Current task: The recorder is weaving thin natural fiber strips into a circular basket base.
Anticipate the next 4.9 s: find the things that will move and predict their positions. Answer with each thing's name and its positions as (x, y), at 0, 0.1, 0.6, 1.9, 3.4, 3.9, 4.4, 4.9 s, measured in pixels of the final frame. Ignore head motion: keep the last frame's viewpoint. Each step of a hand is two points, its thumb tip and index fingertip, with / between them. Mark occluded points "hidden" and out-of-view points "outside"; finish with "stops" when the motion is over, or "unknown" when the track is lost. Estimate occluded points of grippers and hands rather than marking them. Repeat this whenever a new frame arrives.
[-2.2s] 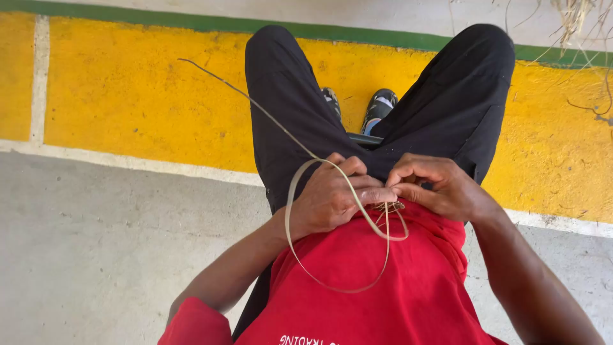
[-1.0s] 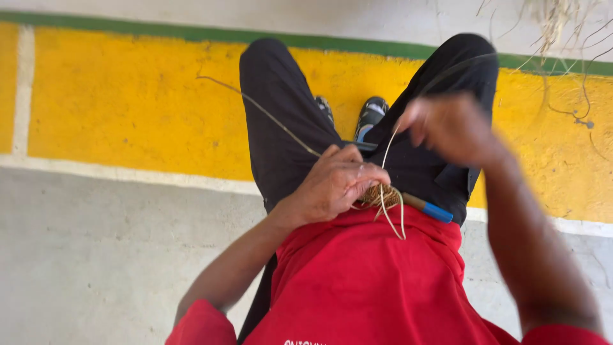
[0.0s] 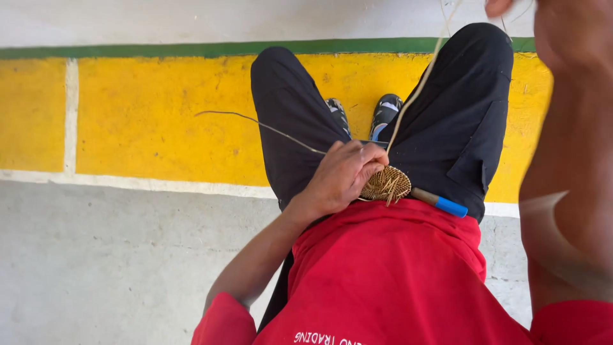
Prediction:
small round woven basket base: (385, 183) (385, 185) (382, 184) (384, 182) (380, 208) stops
long pale fiber weaving strip: (421, 84) (411, 84) (404, 175) (368, 45) (274, 317) (312, 309) (264, 279) (361, 230)
left hand: (380, 167)/(385, 163) (380, 164)/(387, 161) (379, 154)/(385, 156) (388, 177)/(386, 160) (371, 209)/(373, 200) (372, 205)/(374, 202) (364, 207)/(370, 205) (362, 213)/(365, 207)
right hand: outside/(501, 15) (542, 37)/(496, 56) (453, 191)/(430, 192) (413, 176)/(415, 168) (391, 212)/(383, 198) (393, 194)/(388, 192) (386, 204)/(378, 202) (400, 116)/(400, 121)

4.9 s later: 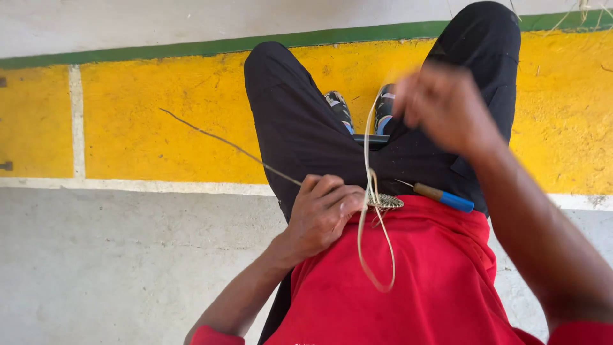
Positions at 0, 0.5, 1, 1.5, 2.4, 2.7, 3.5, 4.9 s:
small round woven basket base: (381, 201) (360, 196) (381, 195) (384, 189) (386, 197) (383, 193) (375, 182) (384, 180)
long pale fiber weaving strip: (362, 225) (393, 231) (416, 223) (418, 107) (398, 109) (400, 59) (413, 198) (324, 50)
left hand: (363, 207)/(365, 202) (366, 216)/(357, 209) (377, 193)/(377, 184) (374, 184)/(390, 174) (380, 189)/(396, 184) (377, 188)/(393, 183) (383, 158)/(380, 155) (375, 167)/(381, 160)
right hand: (400, 102)/(400, 108) (387, 212)/(387, 201) (393, 168)/(398, 171) (391, 150)/(387, 154) (395, 64)/(413, 86) outside (411, 185)/(394, 183) (399, 175)/(398, 169)

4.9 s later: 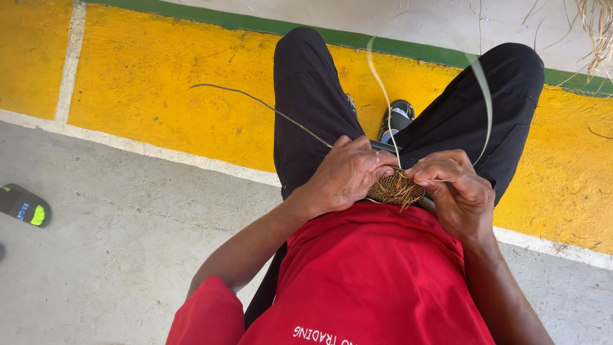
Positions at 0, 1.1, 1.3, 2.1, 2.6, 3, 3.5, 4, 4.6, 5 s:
small round woven basket base: (396, 188) (372, 197) (365, 199) (364, 197) (374, 198) (381, 197) (383, 205) (379, 199) (387, 197) (387, 190)
long pale fiber weaving strip: (372, 53) (421, 274) (378, 272) (383, 272) (361, 274) (310, 285) (385, 234) (408, 222) (433, 223) (411, 223)
left hand: (390, 174)/(396, 168) (357, 194)/(358, 184) (345, 206)/(350, 195) (367, 209)/(342, 199) (367, 204)/(365, 189) (372, 191)/(370, 181) (370, 200)/(377, 196) (372, 196)/(377, 190) (382, 194)/(387, 186) (386, 185)/(401, 170)
right hand: (415, 184)/(416, 178) (397, 209)/(402, 198) (392, 220)/(393, 207) (395, 221)/(386, 209) (394, 217)/(405, 192) (397, 183)/(387, 177) (403, 165)/(402, 157) (394, 207)/(398, 197) (408, 182)/(405, 175) (399, 189)/(400, 194)

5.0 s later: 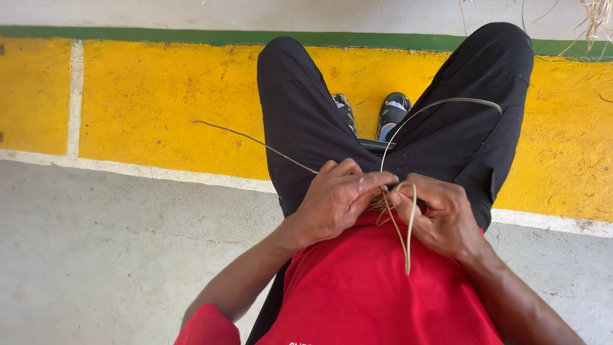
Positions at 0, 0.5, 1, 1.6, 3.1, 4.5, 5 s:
small round woven basket base: (380, 200) (385, 203) (387, 198) (384, 194) (381, 191) (394, 212) (394, 196)
long pale fiber weaving strip: (410, 230) (398, 137) (479, 179) hidden (458, 69) (473, 294) (425, 272)
left hand: (378, 195)/(392, 179) (377, 199)/(391, 192) (376, 193)/(392, 186) (378, 179)/(380, 174) (373, 175)/(381, 170) (380, 206)/(408, 198) (380, 191)/(400, 181)
right hand: (394, 197)/(397, 201) (418, 85)/(428, 104) (399, 152)/(392, 155) unknown

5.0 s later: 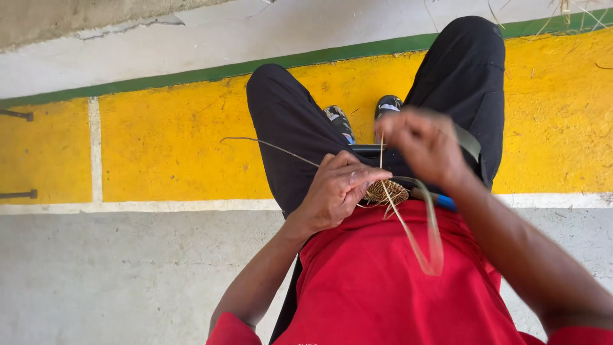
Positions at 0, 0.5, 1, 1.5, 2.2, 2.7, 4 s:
long pale fiber weaving strip: (426, 264) (446, 152) (448, 69) (341, 117) (412, 95) (434, 184) (426, 44)
left hand: (371, 189)/(389, 176) (376, 179)/(389, 170) (374, 181)/(387, 173) (375, 180)/(387, 176) (377, 163)/(385, 159) (371, 153)/(382, 159) (376, 171)/(378, 162)
right hand: (391, 121)/(388, 126) (389, 159)/(387, 161) (391, 112)/(385, 120) (375, 98)/(396, 112) (458, 118)/(433, 130) (491, 204)/(463, 205) (394, 179)/(392, 170)

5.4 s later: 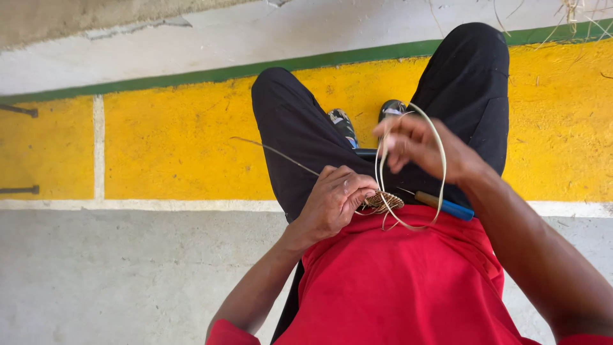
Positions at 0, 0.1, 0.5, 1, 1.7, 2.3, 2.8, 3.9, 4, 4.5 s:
long pale fiber weaving strip: (443, 158) (456, 229) (436, 195) (433, 202) (396, 122) (366, 89) (404, 103) (436, 59) (376, 65) (363, 56)
left hand: (373, 194)/(374, 190) (373, 195)/(375, 188) (376, 191)/(380, 185) (376, 189)/(380, 183) (377, 195)/(391, 188) (374, 195)/(390, 188) (375, 181)/(376, 174) (366, 164)/(367, 164) (370, 171)/(368, 166) (370, 174)/(371, 167)
right hand: (388, 139)/(381, 136) (386, 161)/(375, 157) (402, 82)/(405, 92) (394, 165)/(388, 159) (400, 70)/(414, 90) (389, 81)/(409, 101) outside/(444, 14) (413, 184)/(410, 180) (397, 180)/(396, 173) (389, 181)/(386, 174)

